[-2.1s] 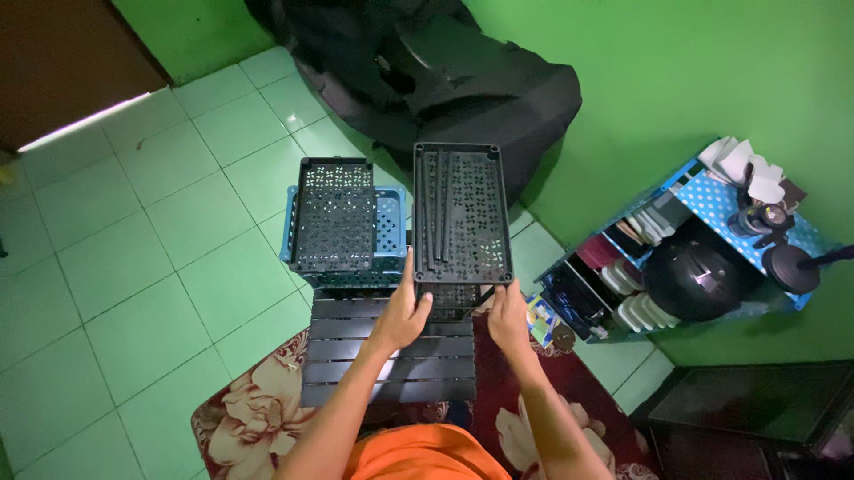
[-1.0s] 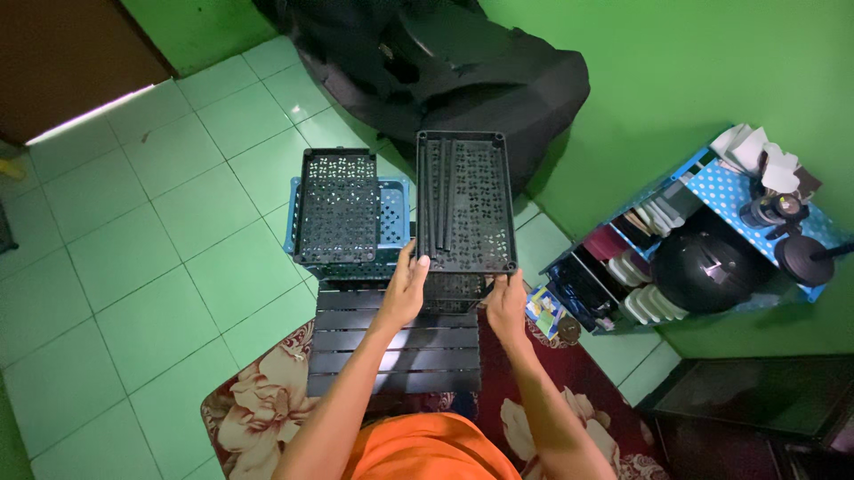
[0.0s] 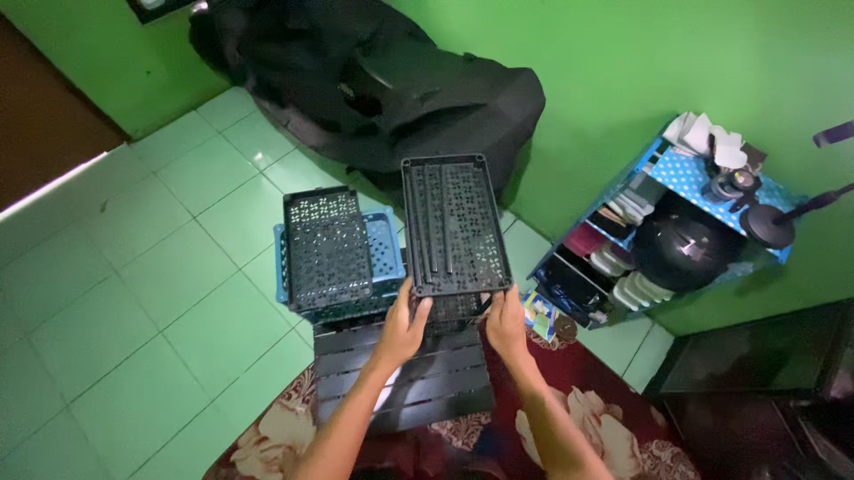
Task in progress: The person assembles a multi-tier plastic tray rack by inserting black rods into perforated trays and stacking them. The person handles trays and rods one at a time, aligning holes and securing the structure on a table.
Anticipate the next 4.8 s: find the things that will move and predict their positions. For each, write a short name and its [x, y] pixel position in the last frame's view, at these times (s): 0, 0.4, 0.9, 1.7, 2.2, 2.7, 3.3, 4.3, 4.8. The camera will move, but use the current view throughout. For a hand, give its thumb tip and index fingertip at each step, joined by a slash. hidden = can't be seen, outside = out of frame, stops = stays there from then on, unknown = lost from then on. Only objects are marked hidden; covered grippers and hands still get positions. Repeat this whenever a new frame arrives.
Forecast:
black perforated tray: [455, 224] [464, 214] [482, 218] [486, 247] [482, 252] [478, 247] [478, 249] [484, 260] [484, 263]
black plastic rod: hidden hidden [509, 341] [516, 351] [512, 363] [513, 355] [517, 340] [518, 369] [547, 352]
left hand: [426, 302]/[411, 278] [428, 292]/[432, 288] [439, 270]/[406, 246] [465, 261]/[484, 254] [461, 264]/[475, 259] [465, 259]/[474, 255] [466, 259]/[475, 258] [459, 272]/[457, 266] [455, 272]/[457, 269]
right hand: [499, 290]/[497, 287] [510, 285]/[514, 276] [539, 251]/[530, 245] [527, 246]/[517, 246] [522, 253]/[517, 254] [526, 249]/[515, 254] [520, 259]/[514, 253] [517, 275]/[514, 269] [597, 223]/[590, 223]

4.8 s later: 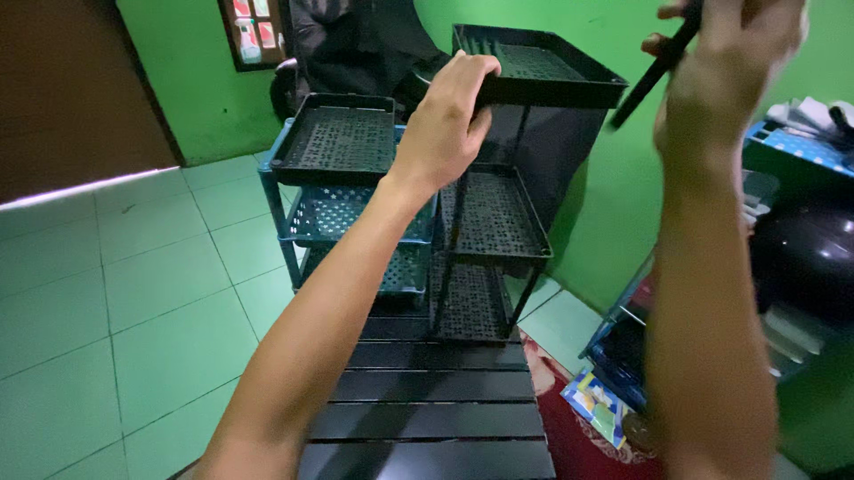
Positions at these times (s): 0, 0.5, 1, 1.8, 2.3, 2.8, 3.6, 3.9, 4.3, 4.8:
black perforated tray: [536, 67] [535, 67] [527, 74] [523, 68] [529, 72] [528, 76] [541, 83] [532, 23] outside outside
black plastic rod: [663, 60] [541, 55] [521, 53] stops
black plastic rod: [460, 197] [460, 197] [460, 197] [460, 197] [449, 187] [451, 199] [456, 190] [445, 143] hidden hidden
left hand: [492, 105]/[497, 70] [491, 111]/[497, 70] [493, 116]/[501, 76] [460, 82]/[475, 57] [489, 92]/[486, 67] [491, 92]/[496, 76] [485, 94]/[493, 75] [471, 36]/[472, 11] outside outside
right hand: outside/[700, 4] [568, 55]/[560, 29] [563, 23]/[557, 18] [561, 155]/[544, 162] [471, 114]/[460, 104] [471, 111]/[460, 113] [484, 115]/[465, 115] [582, 105]/[544, 107] outside/[668, 15] outside

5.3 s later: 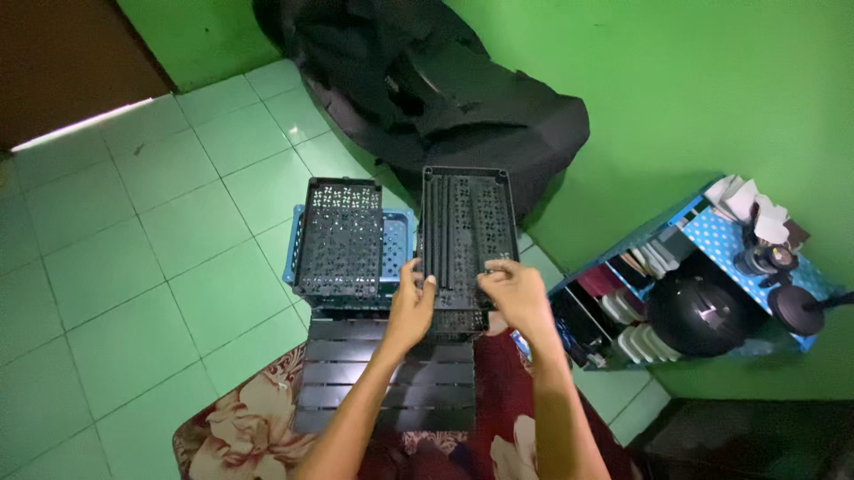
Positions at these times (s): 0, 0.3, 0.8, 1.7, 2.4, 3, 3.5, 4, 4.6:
black perforated tray: [468, 235] [465, 234] [468, 240] [468, 241] [464, 241] [470, 242] [465, 246] [434, 227] [411, 228]
black plastic rod: [478, 237] [582, 261] hidden hidden hidden hidden hidden hidden hidden
left hand: [432, 278]/[417, 259] [425, 275]/[414, 263] [428, 282]/[419, 268] [430, 280]/[427, 268] [420, 271]/[424, 271] [425, 270]/[420, 262] [417, 274]/[417, 266] [378, 271]/[391, 269] [353, 275]/[367, 273]
right hand: [481, 279]/[487, 267] [571, 308]/[565, 300] [461, 313]/[460, 303] [428, 317]/[429, 307] [426, 317]/[426, 311] [429, 337]/[426, 325] [432, 337]/[433, 330] [450, 324]/[450, 317] [471, 294]/[465, 293]

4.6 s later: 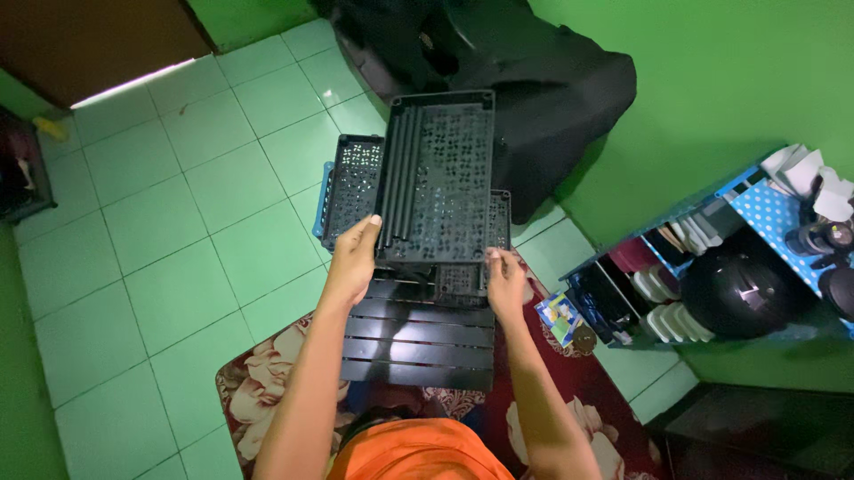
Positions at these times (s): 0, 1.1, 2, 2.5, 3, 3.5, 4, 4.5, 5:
black perforated tray: [438, 177] [471, 164] [464, 163] [439, 150] [385, 147] [376, 170] [371, 160] stops
bunch of black rods: [402, 175] [421, 152] [403, 148] [519, 111] [490, 230] [458, 234] [418, 258] stops
black plastic rod: hidden hidden hidden hidden hidden hidden hidden [429, 265] [462, 225]
left hand: [375, 221]/[390, 221] [426, 234]/[426, 210] [422, 231]/[415, 203] [396, 217]/[397, 204] [336, 216]/[363, 211] [320, 233]/[345, 229] [339, 232]/[358, 227] [347, 233]/[368, 224] [371, 218]/[386, 220]
right hand: [495, 252]/[489, 251] [410, 190]/[437, 188] [416, 190]/[428, 193] [505, 152]/[495, 163] [484, 251]/[480, 262] [457, 257]/[475, 256] [437, 256]/[441, 245] [469, 235]/[470, 222] [409, 257]/[408, 228]

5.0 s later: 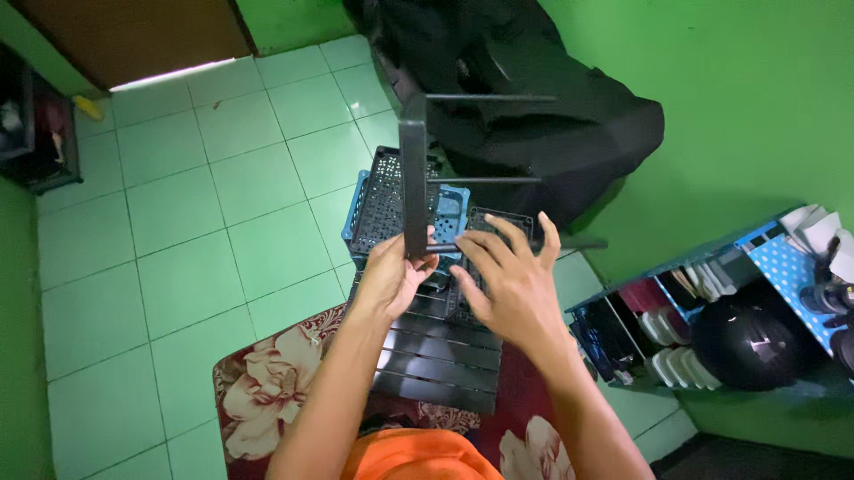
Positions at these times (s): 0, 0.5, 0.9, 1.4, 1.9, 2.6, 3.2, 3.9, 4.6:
black perforated tray: [415, 173] [416, 147] [397, 138] [385, 160] [396, 157] [383, 162] [401, 147] [389, 140] [388, 151]
black plastic rod: [514, 245] [529, 216] [512, 199] [485, 184] [477, 184] [461, 175] [467, 185] [469, 177] [467, 177]
left hand: [413, 230]/[427, 233] [404, 203]/[423, 217] [383, 198]/[409, 207] [373, 194]/[398, 213] [376, 188]/[386, 197] [379, 171]/[385, 176] [396, 158]/[403, 166] [379, 151]/[387, 161] [378, 145]/[388, 156]
right hand: [459, 270]/[461, 242] [441, 232]/[434, 211] [422, 211]/[419, 195] [401, 203]/[401, 190] [404, 190]/[404, 176] [414, 181]/[423, 174] [448, 185]/[463, 199] [501, 157]/[519, 207] [483, 185]/[519, 191]

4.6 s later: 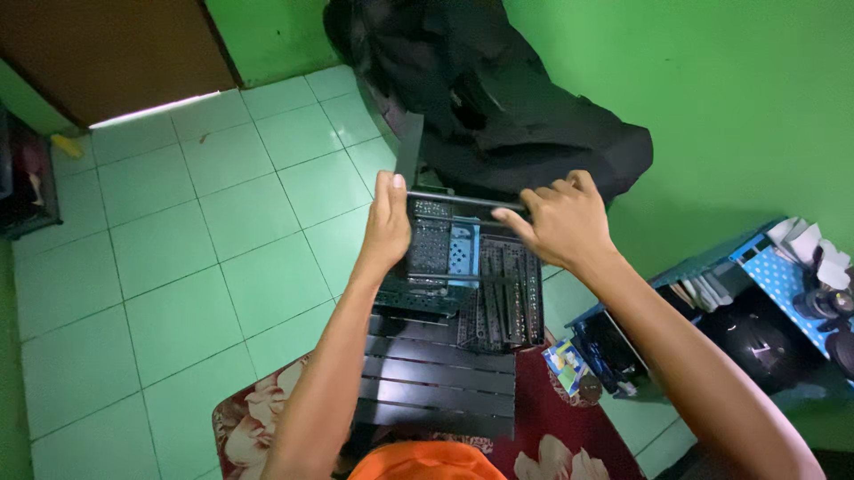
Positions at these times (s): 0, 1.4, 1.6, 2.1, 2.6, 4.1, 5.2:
black perforated tray: [406, 180] [402, 186] [399, 187] [401, 203] [396, 198] [411, 195] [447, 200]
black plastic rod: [483, 203] [475, 200] [475, 207] [472, 208] [466, 209] hidden hidden
left hand: [397, 176]/[404, 185] [388, 173]/[394, 185] [387, 178]/[394, 192] [377, 182]/[385, 195] [372, 180]/[381, 191] [368, 193]/[383, 209] [420, 200]/[431, 209]
right hand: [501, 211]/[532, 214] [482, 214]/[532, 218] [497, 208]/[518, 223] [500, 221]/[545, 222] [498, 214]/[515, 225] [506, 315]/[509, 314] [524, 293]/[524, 286]

